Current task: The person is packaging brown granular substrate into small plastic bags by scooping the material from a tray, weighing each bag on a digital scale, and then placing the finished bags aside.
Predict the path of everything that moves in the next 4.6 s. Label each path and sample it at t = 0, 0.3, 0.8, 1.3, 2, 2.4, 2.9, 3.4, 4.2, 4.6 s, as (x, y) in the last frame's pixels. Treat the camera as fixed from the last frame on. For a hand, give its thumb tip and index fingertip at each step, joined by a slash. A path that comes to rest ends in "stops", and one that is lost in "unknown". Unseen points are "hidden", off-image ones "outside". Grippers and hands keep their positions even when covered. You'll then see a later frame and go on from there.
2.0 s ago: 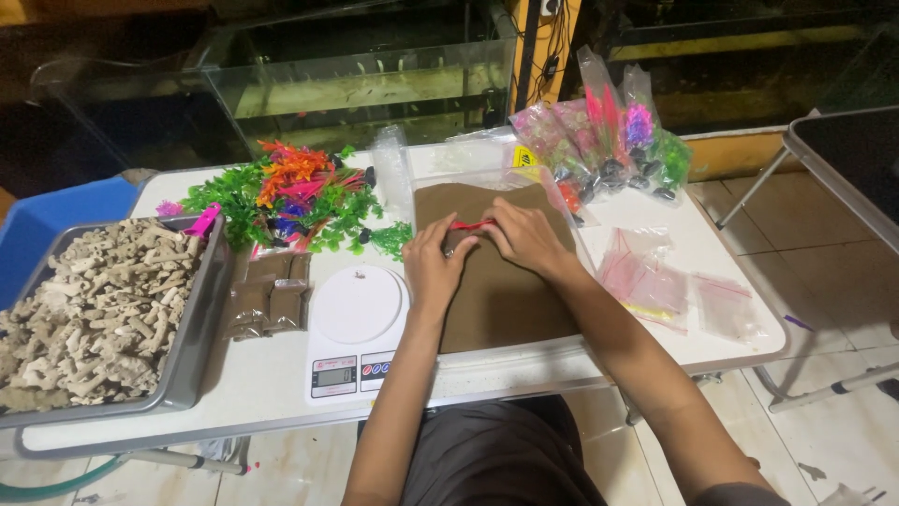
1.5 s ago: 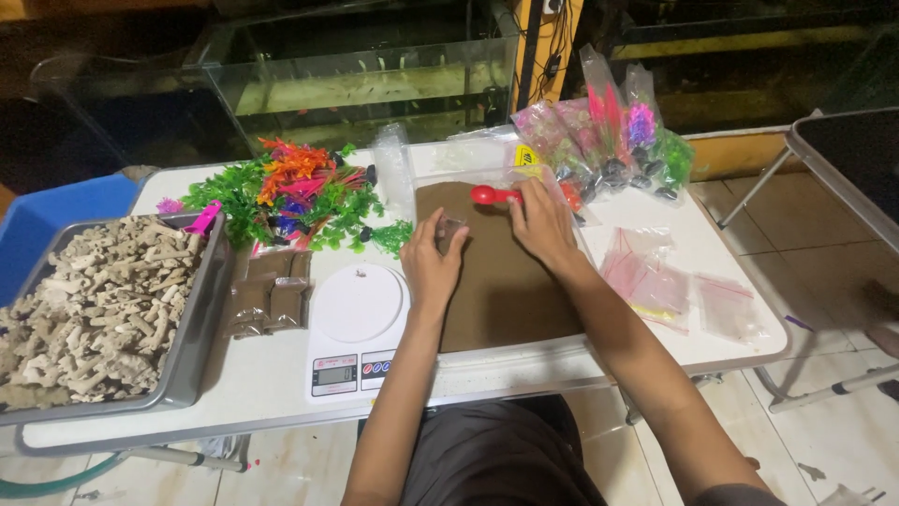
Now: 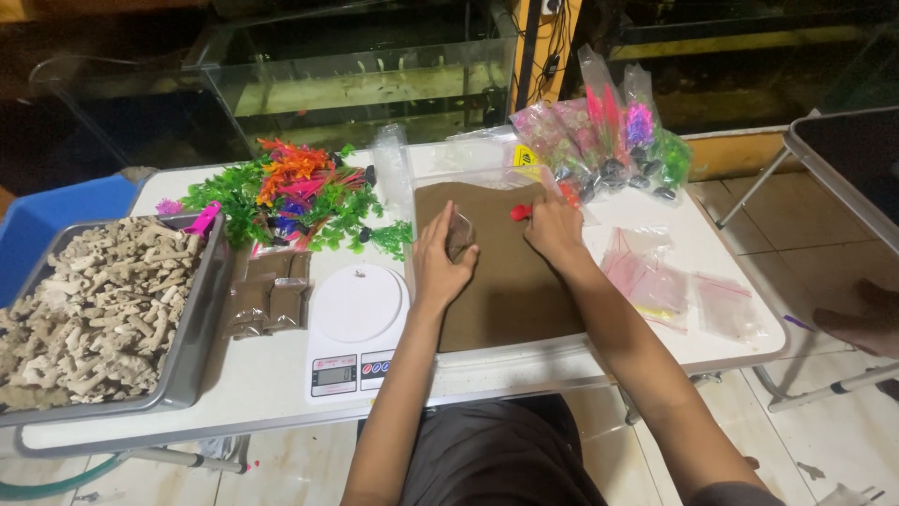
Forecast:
red plastic spoon: (523, 212) (514, 219) (508, 215) (503, 202) (487, 215) (481, 221) (482, 201) (520, 206) (503, 213) (500, 197)
right hand: (528, 223)/(536, 206) (517, 222)/(522, 215) (510, 218)/(516, 213) (506, 208)/(511, 206) (496, 218)/(491, 210) (488, 226)/(483, 213) (493, 209)/(489, 194) (529, 212)/(533, 197) (512, 215)/(511, 210) (507, 201)/(506, 199)

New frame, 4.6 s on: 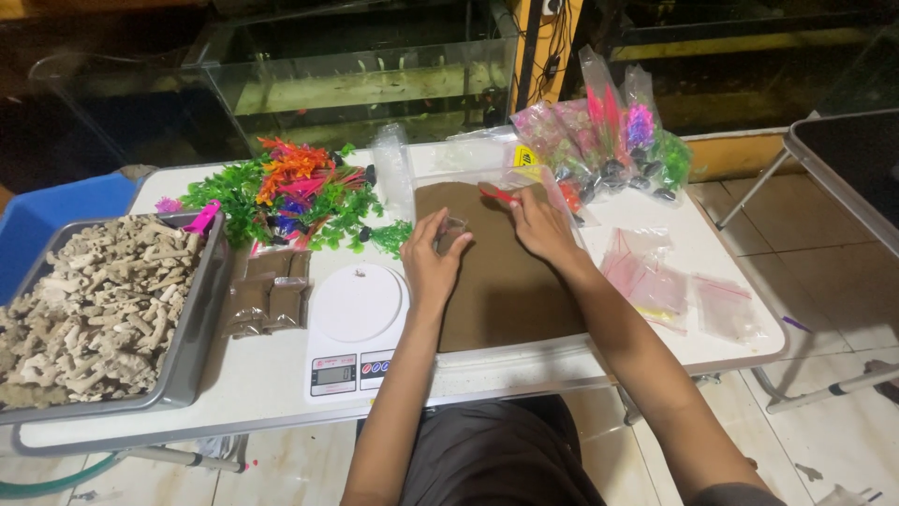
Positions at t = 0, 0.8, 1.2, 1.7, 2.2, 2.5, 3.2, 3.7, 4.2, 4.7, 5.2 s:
red plastic spoon: (501, 197) (484, 219) (481, 222) (474, 211) (499, 208) (498, 221) (495, 208) (496, 200) (483, 220) (472, 212) (498, 206)
right hand: (509, 200)/(507, 199) (495, 219)/(489, 214) (488, 228)/(485, 216) (495, 215)/(489, 207) (509, 211)/(512, 205) (509, 220)/(509, 217) (508, 213)/(510, 213) (505, 211)/(506, 207) (495, 222)/(494, 219) (492, 216)/(490, 210) (513, 208)/(514, 206)

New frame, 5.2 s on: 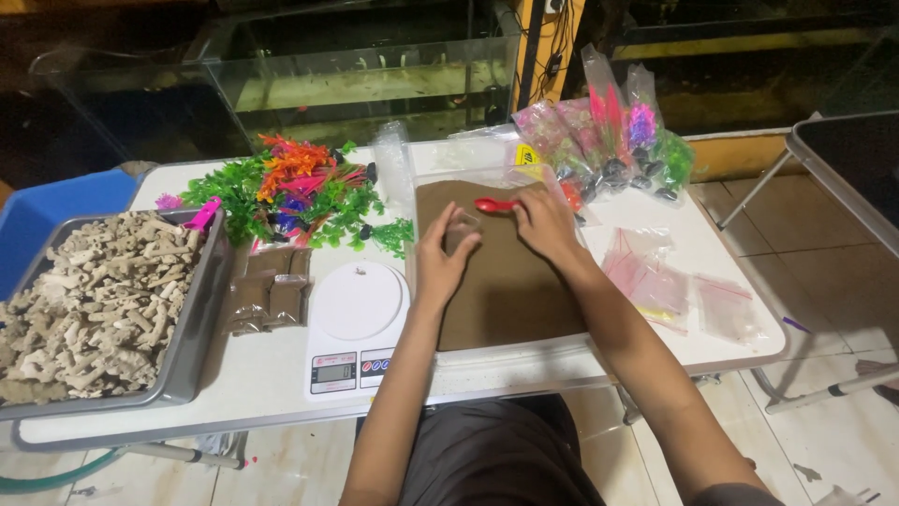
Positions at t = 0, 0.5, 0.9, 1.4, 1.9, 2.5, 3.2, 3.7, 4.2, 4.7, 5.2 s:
red plastic spoon: (499, 205) (501, 211) (506, 209) (502, 224) (501, 208) (498, 205) (490, 212) (480, 207) (501, 201) (507, 206) (499, 228)
left hand: (480, 238)/(454, 203) (476, 236)/(446, 199) (476, 236)/(445, 201) (478, 236)/(448, 200) (479, 236)/(449, 202) (478, 237)/(448, 202) (481, 241)/(448, 202) (480, 241)/(446, 200) (470, 232)/(430, 197) stops
right hand: (514, 207)/(515, 206) (518, 212)/(519, 209) (522, 214)/(523, 210) (510, 225)/(507, 225) (514, 209)/(507, 212) (510, 207)/(501, 205) (497, 213)/(490, 205) (499, 209)/(493, 205) (515, 208)/(519, 205) (518, 212)/(525, 210) (502, 224)/(498, 227)

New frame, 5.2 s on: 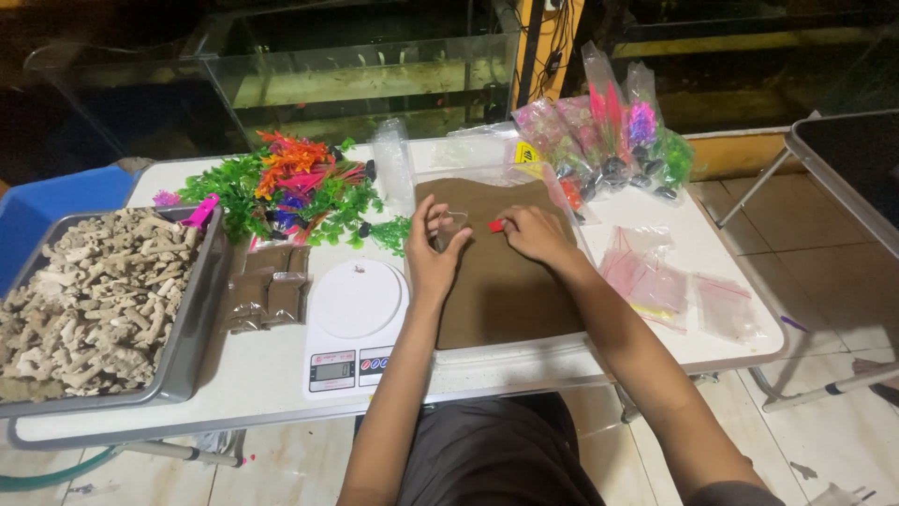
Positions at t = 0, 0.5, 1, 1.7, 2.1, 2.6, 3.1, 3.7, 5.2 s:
red plastic spoon: (499, 226) (506, 199) (502, 195) (486, 208) (484, 200) (501, 206) (500, 228) (501, 207) (483, 193)
right hand: (502, 223)/(498, 225) (516, 204)/(511, 199) (510, 201)/(507, 197) (493, 207)/(485, 198) (497, 202)/(491, 198) (514, 209)/(513, 206) (500, 226)/(500, 231) (514, 207)/(510, 221) (503, 200)/(493, 196)

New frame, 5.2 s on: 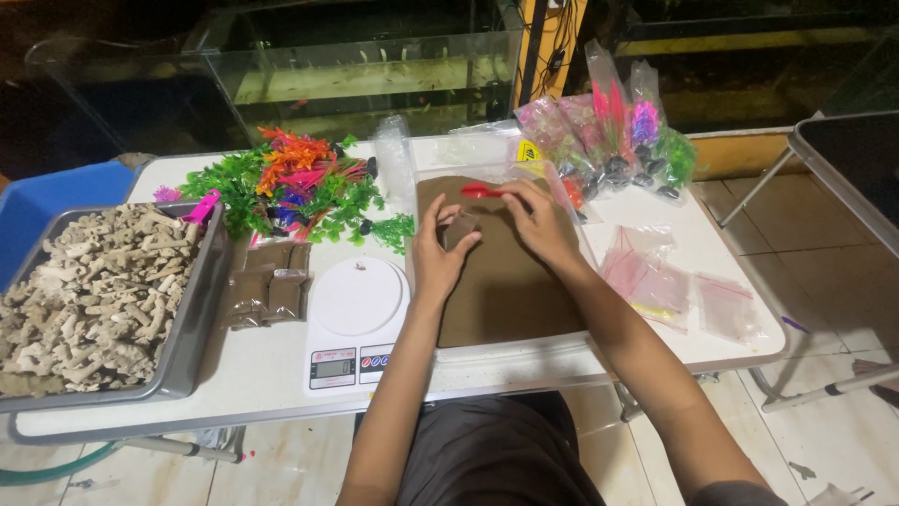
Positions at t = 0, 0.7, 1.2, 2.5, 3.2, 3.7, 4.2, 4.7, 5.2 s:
red plastic spoon: (486, 191) (498, 228) (499, 203) (529, 212) (552, 213) (550, 213) (547, 213) (564, 205) (564, 205)
small clear zip bag of substrate: (461, 229) (462, 228) (462, 227) (462, 228) (462, 228) (465, 231) (472, 230) (472, 227) (507, 196)
left hand: (481, 236)/(443, 193) (481, 237)/(443, 193) (482, 236)/(444, 193) (462, 227)/(450, 190) (474, 238)/(451, 201) (471, 232)/(454, 195) (487, 244)/(466, 202) (485, 237)/(451, 192) (464, 222)/(467, 228)
right hand: (506, 198)/(496, 194) (510, 230)/(504, 221) (513, 209)/(506, 207) (538, 195)/(539, 192) (570, 198)/(578, 193) (566, 203)/(579, 191) (560, 203)/(581, 186) (487, 241)/(487, 208) (498, 212)/(513, 187)

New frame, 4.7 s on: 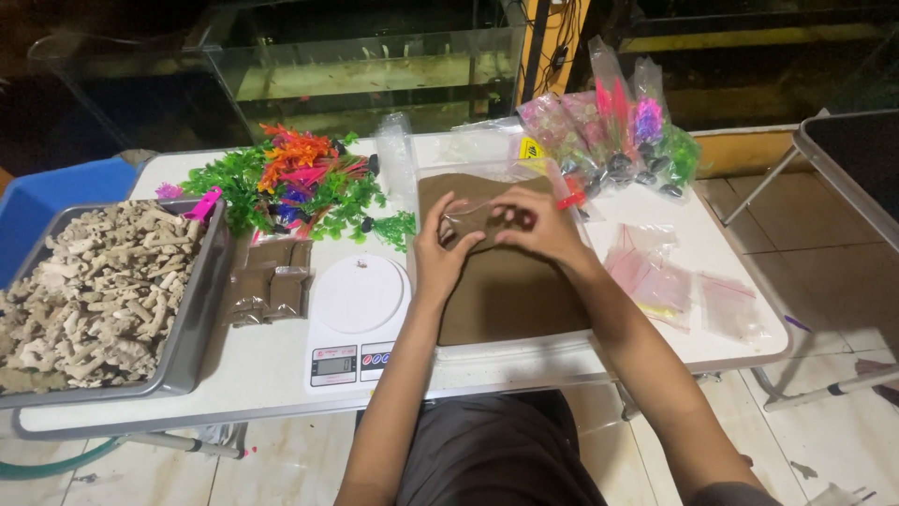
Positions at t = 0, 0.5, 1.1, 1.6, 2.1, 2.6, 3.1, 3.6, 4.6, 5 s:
small clear zip bag of substrate: (473, 225) (509, 194) (482, 212) (490, 211) (481, 221) (482, 228) (485, 221) (477, 223) (495, 210) (505, 207)
left hand: (486, 235)/(453, 190) (465, 220)/(468, 226) (475, 228)/(470, 211) (454, 225)/(457, 214) (476, 228)/(466, 213) (475, 225)/(470, 208) (486, 235)/(470, 212) (476, 229)/(462, 208) (467, 222)/(458, 201) (462, 220)/(455, 203)
right hand: (489, 239)/(489, 206) (500, 210)/(515, 185) (487, 241)/(491, 198) (490, 218)/(507, 217) (485, 210)/(489, 213) (481, 223)/(480, 213) (484, 225)/(486, 201) (478, 244)/(489, 223) (485, 223)/(486, 198) (490, 219)/(490, 190)

